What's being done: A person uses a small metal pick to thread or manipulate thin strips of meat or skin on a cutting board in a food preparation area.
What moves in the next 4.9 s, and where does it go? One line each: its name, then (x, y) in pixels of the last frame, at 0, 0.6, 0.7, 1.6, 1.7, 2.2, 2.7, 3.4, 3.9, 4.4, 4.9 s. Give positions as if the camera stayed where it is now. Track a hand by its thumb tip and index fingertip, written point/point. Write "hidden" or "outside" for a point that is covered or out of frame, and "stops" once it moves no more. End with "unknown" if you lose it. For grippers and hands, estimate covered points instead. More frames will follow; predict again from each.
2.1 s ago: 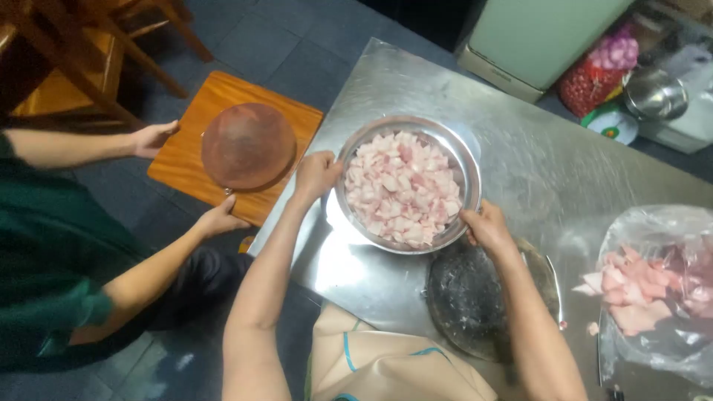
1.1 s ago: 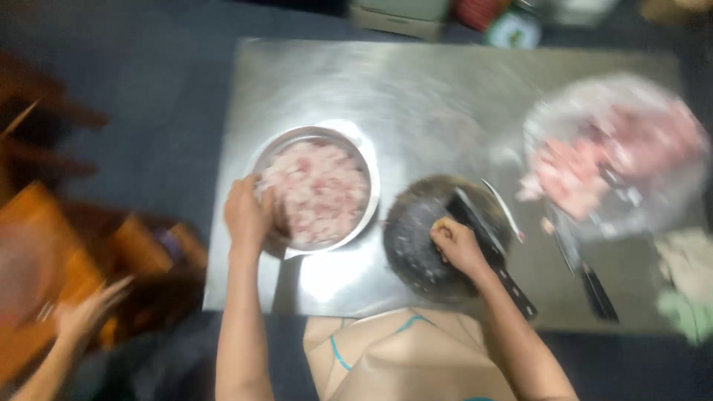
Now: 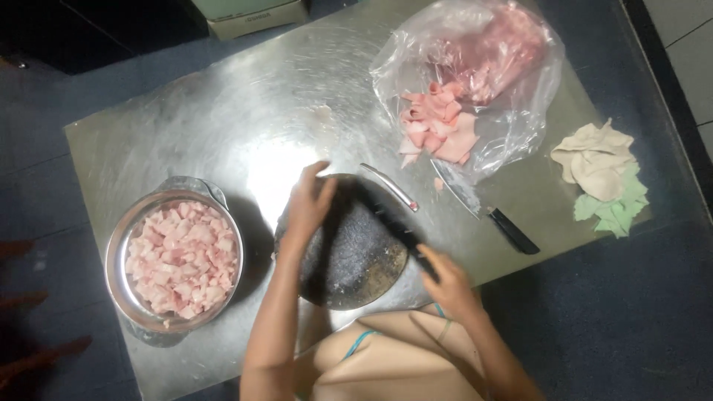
black cleaver: (392, 226) (443, 218) (439, 219) (443, 224) stops
small curved metal pick: (390, 186) (390, 186) (390, 186) (390, 186) (390, 186) (390, 186) (390, 186) (390, 186) (390, 186) (390, 185) (457, 256)
bunch of pork skin pieces: (437, 124) (437, 124) (437, 124) (437, 124) (432, 125) (427, 121) (433, 126) (357, 162) (454, 120) (427, 108) (449, 132)
left hand: (332, 180)/(327, 163) (246, 271)/(235, 264) (246, 269)/(236, 265) (188, 281)/(156, 283) (240, 249)/(209, 241) (383, 192)/(370, 143) (423, 146)/(436, 103) (360, 188)/(363, 141) (443, 124)/(439, 92) (417, 103)/(413, 78) (450, 87)/(453, 98)
right hand: (426, 274)/(420, 246) (468, 258)/(470, 240) (460, 251)/(462, 236) (458, 158)/(479, 133) (447, 151)/(478, 119) (416, 148)/(449, 95) (418, 151)/(433, 110) (343, 182)/(347, 150) (457, 160)/(472, 103) (397, 188)/(399, 180) (460, 261)/(454, 251)

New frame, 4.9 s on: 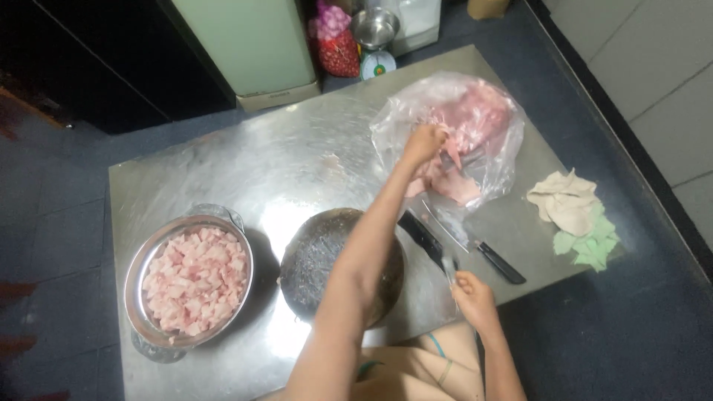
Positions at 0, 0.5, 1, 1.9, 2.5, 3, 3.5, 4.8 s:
small curved metal pick: (451, 274) (405, 270) (389, 274) (408, 269) (415, 286) (398, 283) (357, 254) (367, 261)
long pork skin strip: hidden (381, 261) (328, 280) (328, 280) (339, 266) (376, 279) stops
left hand: (439, 137)/(443, 146) (374, 241)/(383, 235) (377, 284)/(382, 271) (285, 262)/(289, 263) (337, 260)/(342, 256) (367, 262)/(365, 262) (359, 250)/(361, 250) (361, 239)/(362, 245)
right hand: (455, 289)/(450, 280) (397, 269)/(395, 260) (413, 254)/(396, 249) (423, 271)/(413, 261) (425, 299)/(420, 288) (429, 289)/(424, 277) (387, 255)/(380, 254) (389, 268)/(386, 261)

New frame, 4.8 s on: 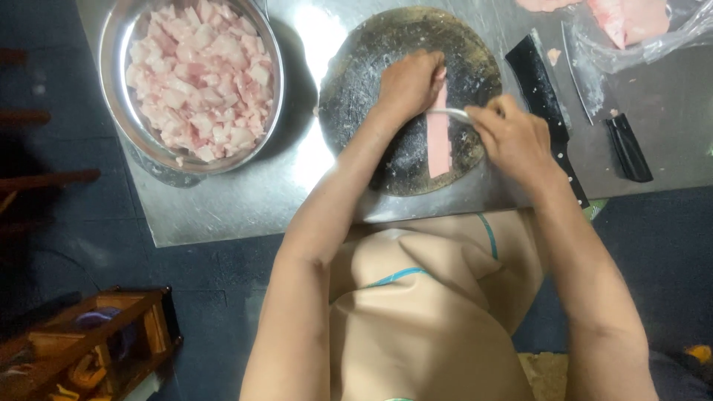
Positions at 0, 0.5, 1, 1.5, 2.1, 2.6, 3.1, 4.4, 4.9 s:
small curved metal pick: (463, 115) (464, 133) (466, 148) (479, 191) (539, 172) (545, 188) (473, 122) (462, 181) (467, 182)
long pork skin strip: (438, 128) (439, 126) (438, 123) (440, 121) (442, 150) (448, 182) (439, 145) (443, 133) (444, 131)
left hand: (436, 72)/(434, 82) (432, 66)/(432, 80) (431, 69)/(431, 79) (448, 117)/(416, 126) (433, 178)/(444, 144) (450, 160)/(458, 151) (452, 92)/(460, 92) (448, 80)/(441, 92) (449, 79)/(441, 87)
right hand: (470, 125)/(467, 115) (482, 146)/(469, 130) (479, 159)/(472, 144) (491, 202)/(482, 191) (540, 183)/(543, 165) (538, 195)/(541, 179) (487, 135)/(478, 124) (479, 193)/(466, 180) (487, 195)/(471, 181)

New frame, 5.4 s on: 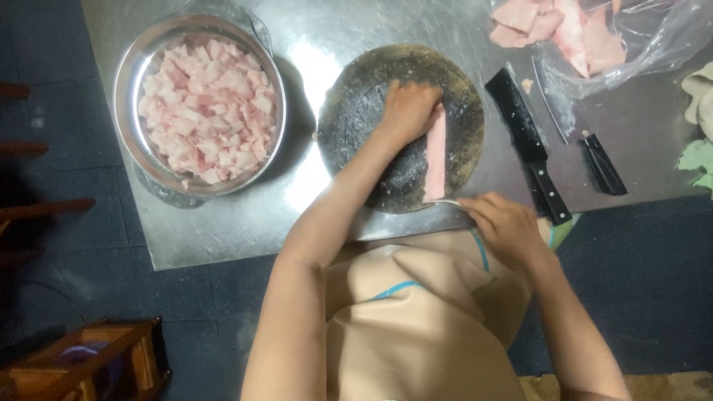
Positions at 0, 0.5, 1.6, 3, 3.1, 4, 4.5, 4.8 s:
small curved metal pick: (457, 203) (467, 196) (483, 175) (512, 194) (498, 194) (512, 186) (459, 183) (458, 182)
long pork skin strip: (436, 153) (438, 147) (388, 90) (418, 74) stops
short wide pork skin piece: hidden hidden hidden (468, 49) (448, 82) (438, 181) (435, 176) (437, 185)
left hand: (437, 113)/(435, 106) (440, 104)/(440, 96) (374, 91)/(367, 79) (481, 29)/(487, 19) (451, 87)/(458, 83) (424, 177)/(435, 180) (436, 185)/(436, 188) (442, 173)/(439, 180)
right hand: (472, 211)/(459, 205) (474, 200)/(474, 192) (480, 191)/(482, 179) (506, 209)/(508, 193) (495, 210)/(499, 194) (512, 206)/(520, 179) (460, 198)/(461, 183) (460, 196)/(459, 180)

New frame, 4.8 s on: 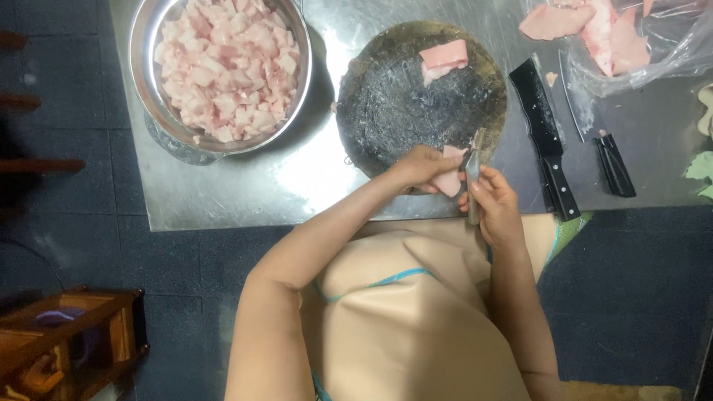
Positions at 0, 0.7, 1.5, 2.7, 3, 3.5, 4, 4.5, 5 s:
small curved metal pick: (472, 170) (504, 171) (553, 130) (485, 139) (477, 141) (486, 163) (498, 171) (486, 163) (494, 169)
short wide pork skin piece: (450, 173) (453, 136) (427, 129) (430, 142) (444, 157) (444, 186) (444, 181) (452, 182) (442, 182)
left hand: (457, 160)/(452, 169) (440, 115)/(464, 119) (407, 110)/(434, 111) (423, 116)/(430, 131) (438, 137)/(436, 153) (453, 161)/(431, 183) (446, 162)/(418, 177) (461, 159)/(424, 183) (441, 169)/(417, 181)
right hand: (473, 184)/(474, 169) (462, 169)/(492, 147) (510, 127)/(537, 111) (508, 151)/(500, 138) (496, 141)/(488, 130) (504, 152)/(499, 151) (518, 157)/(511, 161) (506, 143)/(502, 152) (510, 151)/(508, 158)

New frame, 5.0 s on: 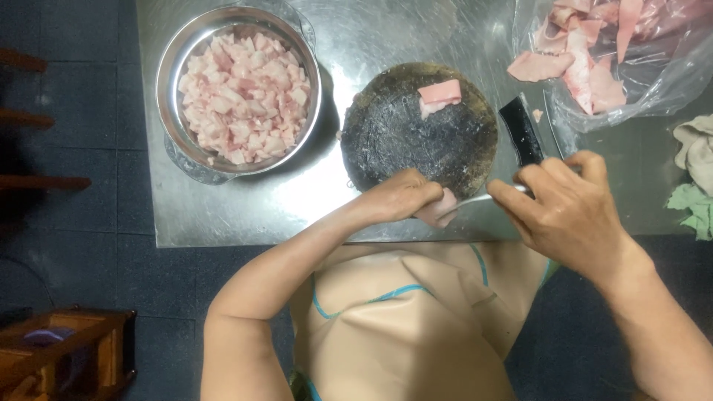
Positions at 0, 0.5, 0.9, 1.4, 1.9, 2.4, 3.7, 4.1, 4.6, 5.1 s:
small curved metal pick: (486, 197) (495, 191) (491, 200) (477, 191) (464, 205) (461, 180) (469, 102) (466, 103) (523, 82) (481, 71)
short wide pork skin piece: (439, 208) (449, 209) (443, 207) (444, 205) (423, 167) (428, 170) (418, 110) (416, 109) (372, 133) (365, 161)
left hand: (438, 196)/(415, 207) (439, 197)/(432, 214) (436, 199)/(413, 204) (438, 185)/(422, 206) (415, 142)/(422, 154) (429, 162)/(428, 154) (429, 108)/(416, 97) (426, 107)/(411, 96) (381, 133)/(366, 124) (376, 163)/(364, 154)
right hand: (500, 182)/(498, 188) (513, 176)/(509, 180) (508, 186)/(504, 189) (497, 173)/(491, 181) (472, 205)/(474, 200) (468, 182)/(467, 173) (444, 125)/(450, 115) (443, 125)/(445, 123) (512, 99)/(518, 101) (484, 96)/(484, 97)

